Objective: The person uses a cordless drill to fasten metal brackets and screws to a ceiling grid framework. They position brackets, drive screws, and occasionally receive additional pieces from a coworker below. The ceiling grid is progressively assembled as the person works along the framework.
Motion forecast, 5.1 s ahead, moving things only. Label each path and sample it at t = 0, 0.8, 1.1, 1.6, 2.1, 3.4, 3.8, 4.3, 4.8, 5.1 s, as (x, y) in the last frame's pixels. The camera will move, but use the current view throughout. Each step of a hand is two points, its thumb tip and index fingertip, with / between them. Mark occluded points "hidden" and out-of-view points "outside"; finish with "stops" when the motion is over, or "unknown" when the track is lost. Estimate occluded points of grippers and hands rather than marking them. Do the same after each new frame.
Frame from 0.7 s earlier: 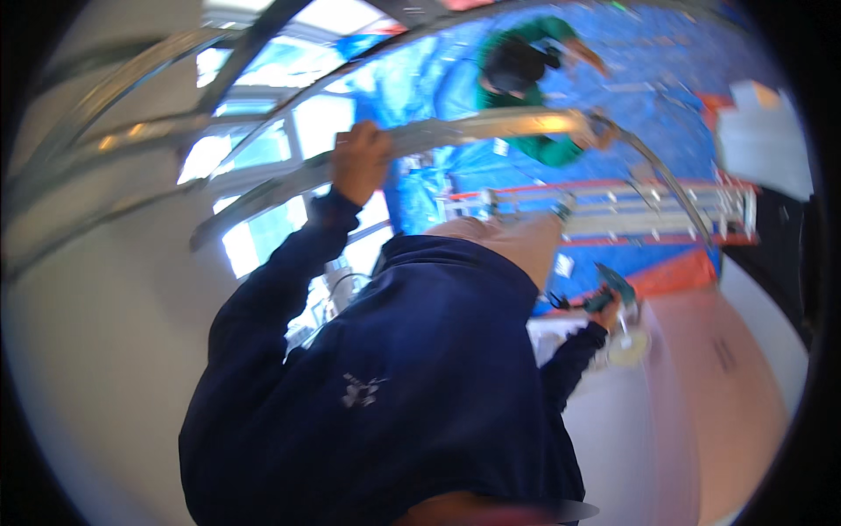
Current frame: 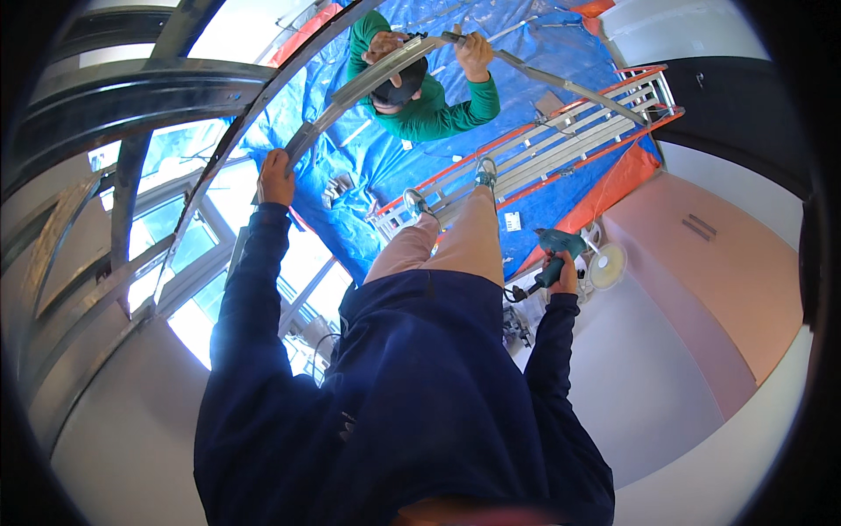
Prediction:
teal power drill: (557, 250) (547, 276) (544, 279) (543, 269) (532, 243) (388, 250) (276, 286) (248, 331) (280, 298) (272, 298)
long bent metal channel: (384, 70) (374, 28) (370, 29) (369, 29) (369, 29) hidden hidden hidden hidden hidden
left hand: (290, 172)/(287, 157) (251, 120)/(253, 113) (239, 110)/(238, 101) (298, 150)/(287, 131) (340, 233)/(333, 218) (181, 287)/(178, 246) (232, 275)/(254, 232) (206, 327)/(206, 291) (217, 279)/(225, 250) (216, 272)/(227, 245)
right hand: (558, 252)/(552, 249) (544, 283)/(543, 278) (543, 286)/(543, 281) (540, 276)/(545, 267) (525, 261)/(545, 231) (419, 279)/(387, 227) (333, 325)/(279, 286) (290, 345)/(249, 317) (326, 328)/(316, 305) (313, 330)/(300, 308)

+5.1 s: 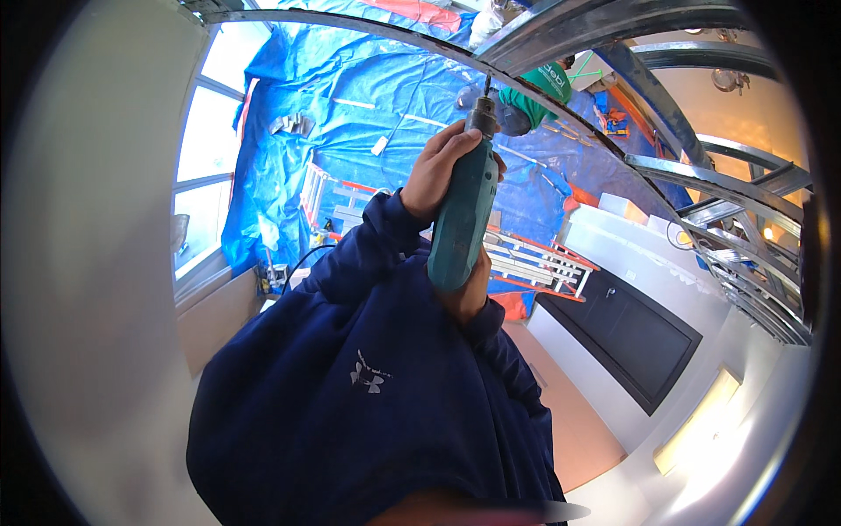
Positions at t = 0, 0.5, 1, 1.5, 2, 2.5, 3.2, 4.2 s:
left hand: (471, 130)/(496, 132) (473, 128)/(496, 128) (472, 131)/(497, 129) (471, 131)/(495, 128) (477, 129)/(492, 132) (472, 123)/(497, 129) (501, 132)/(492, 142) (444, 89)/(485, 116)
right hand: (432, 257)/(444, 229) (431, 254)/(445, 227) (430, 256)/(444, 233) (427, 259)/(442, 232) (430, 256)/(437, 241) (426, 254)/(434, 239) (410, 247)/(415, 227) (417, 245)/(423, 226)

